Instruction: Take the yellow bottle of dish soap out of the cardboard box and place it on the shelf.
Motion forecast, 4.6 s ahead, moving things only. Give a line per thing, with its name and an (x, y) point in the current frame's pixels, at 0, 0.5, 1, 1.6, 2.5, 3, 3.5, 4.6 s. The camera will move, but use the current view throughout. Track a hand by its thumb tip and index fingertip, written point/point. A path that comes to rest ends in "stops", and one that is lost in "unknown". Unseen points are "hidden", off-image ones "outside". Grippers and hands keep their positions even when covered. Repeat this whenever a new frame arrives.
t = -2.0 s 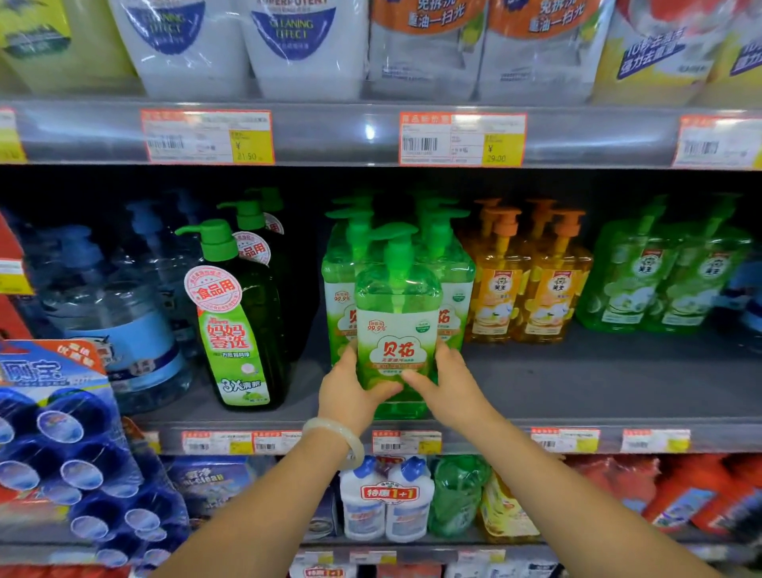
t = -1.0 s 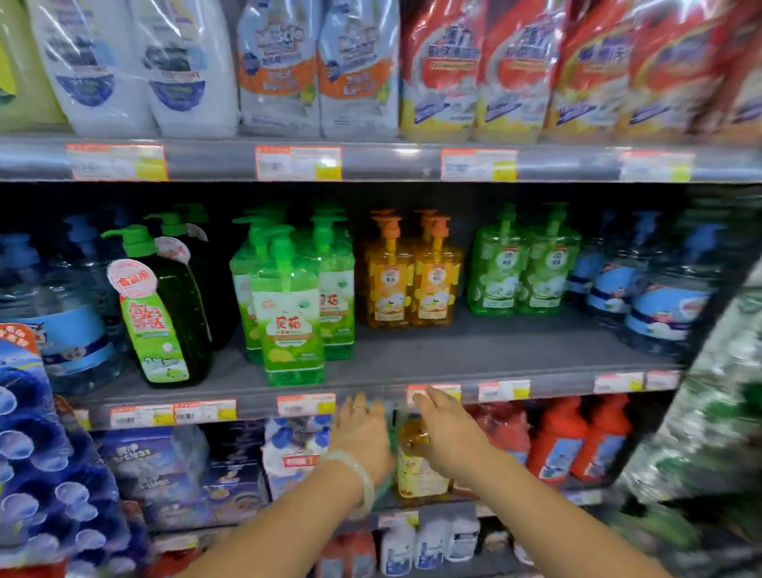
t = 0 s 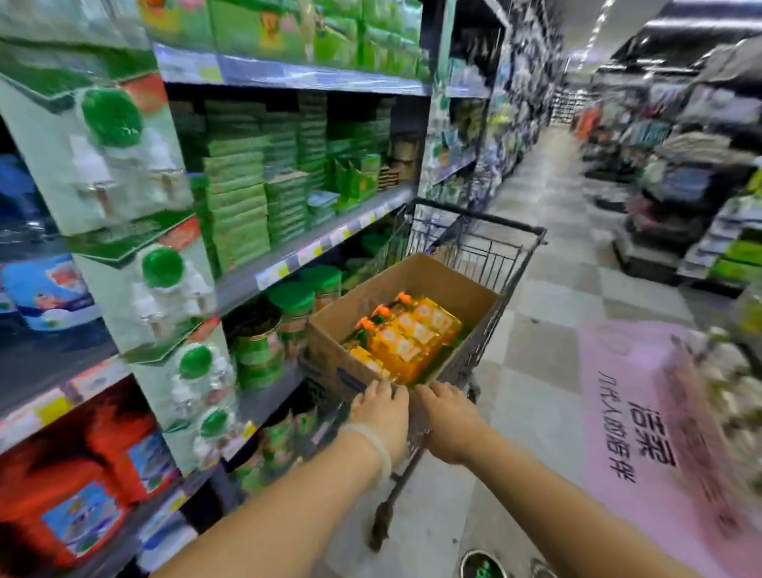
yellow pump bottle of dish soap: (369, 361) (369, 361) (369, 361) (368, 356) (373, 284) (269, 380) outside hidden
left hand: (399, 431)/(399, 379) (388, 339)/(373, 321) (394, 350)/(380, 352) (384, 366)/(360, 377) (389, 303)/(361, 303) (288, 417)/(240, 421) outside outside
right hand: (415, 435)/(415, 381) (412, 333)/(406, 305) (389, 341)/(382, 336) (374, 355)/(373, 360) (379, 292)/(369, 288) (272, 395)/(244, 385) outside outside

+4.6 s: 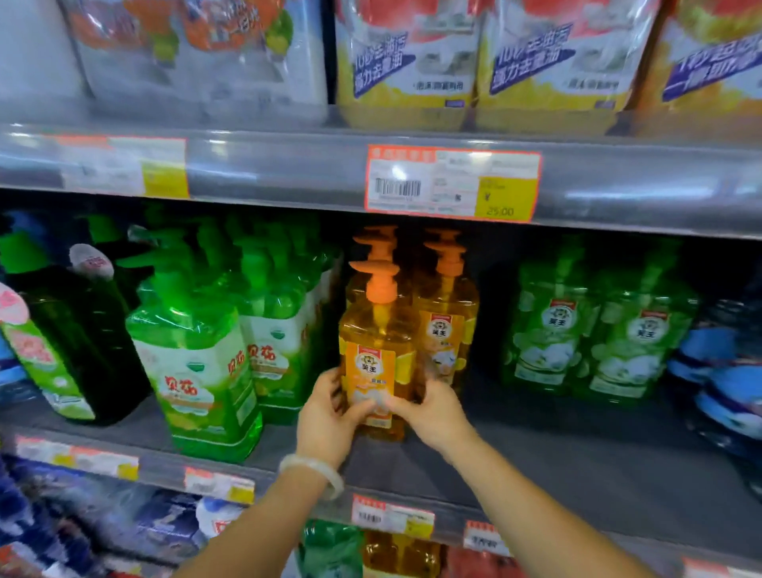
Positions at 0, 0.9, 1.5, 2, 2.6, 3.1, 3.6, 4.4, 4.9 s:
yellow pump bottle of dish soap: (379, 358) (374, 347) (363, 343) stops
left hand: (374, 404)/(349, 370) (364, 389)/(341, 357) (381, 433)/(367, 402) outside/(622, 507) unknown
right hand: (376, 395)/(395, 358) (375, 385)/(384, 355) (391, 420)/(410, 387) outside/(644, 521) unknown

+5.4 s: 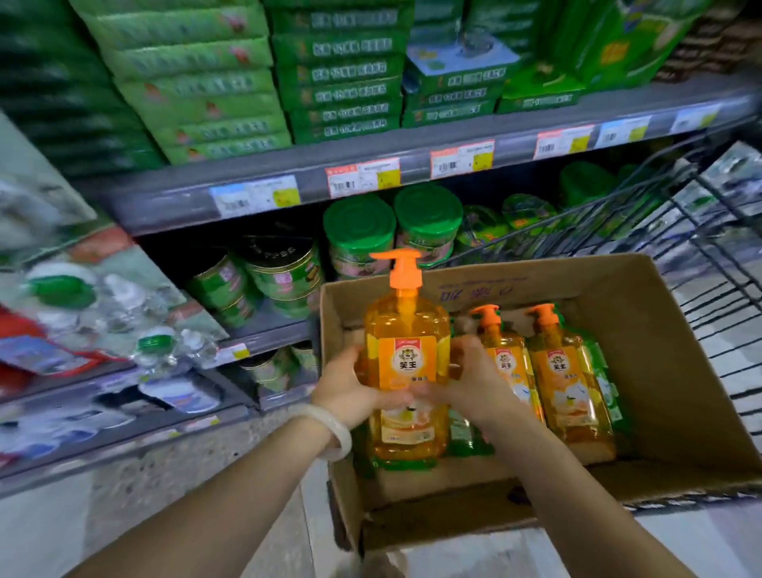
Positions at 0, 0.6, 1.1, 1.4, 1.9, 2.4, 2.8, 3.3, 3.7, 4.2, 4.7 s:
yellow pump bottle of dish soap: (407, 367) outside hidden outside outside outside outside outside stops
left hand: (414, 398)/(387, 350) outside unknown
right hand: (408, 388)/(435, 344) outside unknown

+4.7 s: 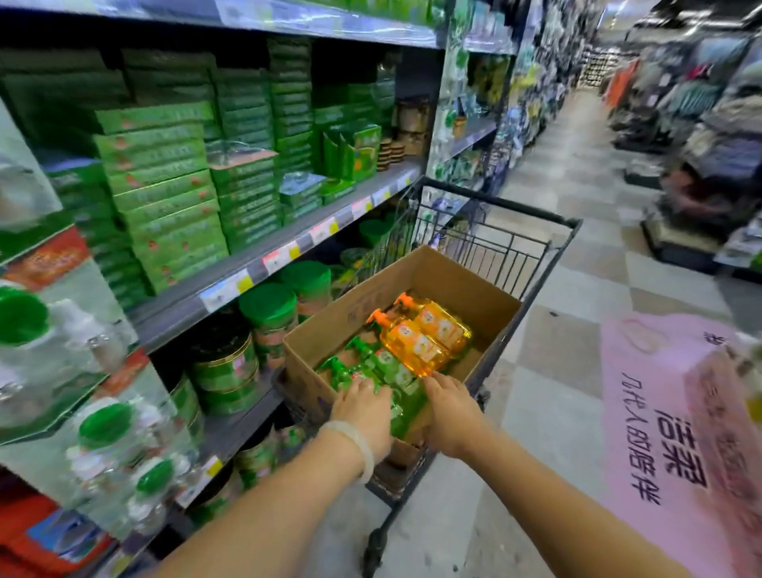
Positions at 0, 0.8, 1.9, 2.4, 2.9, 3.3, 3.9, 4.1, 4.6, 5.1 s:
yellow pump bottle of dish soap: (411, 344) (412, 340) (389, 328) (302, 423) outside hidden hidden hidden hidden hidden
left hand: (389, 428)/(384, 387) (409, 353)/(390, 337) (408, 325)/(378, 321) (347, 444)/(279, 435) unknown
right hand: (413, 426)/(419, 373) (423, 333)/(427, 317) (400, 325)/(387, 310) (338, 446)/(303, 401) outside unknown

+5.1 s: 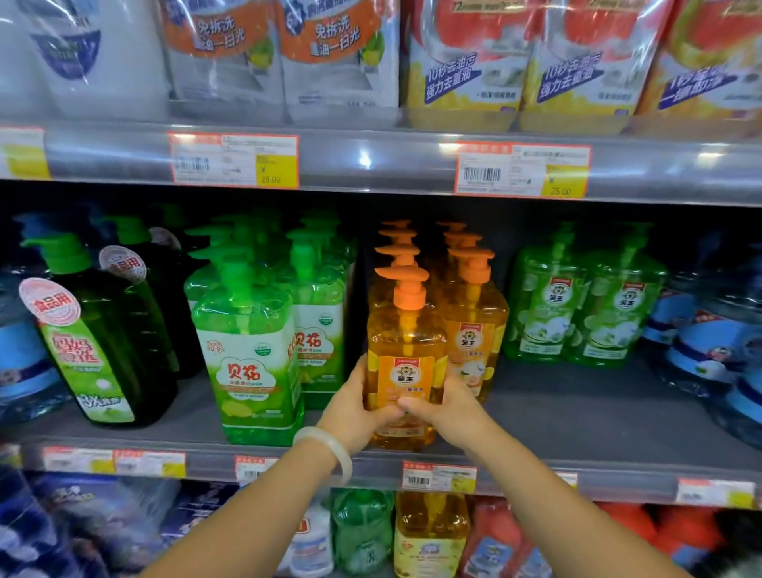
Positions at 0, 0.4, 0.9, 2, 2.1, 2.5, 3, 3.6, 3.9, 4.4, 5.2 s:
yellow pump bottle of dish soap: (406, 367) (402, 362) (377, 359) stops
left hand: (406, 408)/(387, 356) (395, 431)/(371, 406) outside/(613, 534) outside outside outside outside outside outside outside outside
right hand: (396, 399)/(409, 359) (395, 412)/(414, 379) outside/(677, 544) outside outside outside outside outside outside outside outside

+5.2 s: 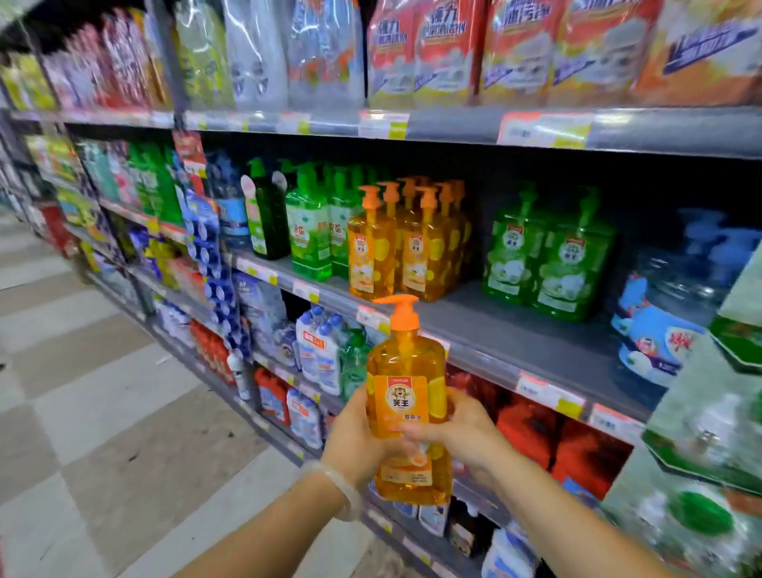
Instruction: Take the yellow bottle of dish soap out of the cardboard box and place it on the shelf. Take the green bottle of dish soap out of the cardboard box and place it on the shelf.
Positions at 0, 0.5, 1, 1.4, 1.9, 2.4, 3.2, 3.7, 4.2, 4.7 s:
yellow pump bottle of dish soap: (407, 409) (408, 250) (412, 250) (410, 254) (408, 251) (405, 248) hidden hidden hidden hidden
left hand: (414, 451)/(396, 390) (413, 275)/(401, 241) (410, 271)/(405, 238) (396, 260)/(390, 257) (392, 256)/(383, 262) (401, 295)/(411, 278) outside outside outside outside
right hand: (401, 432)/(414, 399) (400, 267)/(418, 249) (400, 268)/(419, 254) (398, 271)/(423, 257) (396, 269)/(425, 261) (401, 309)/(435, 283) outside outside outside outside

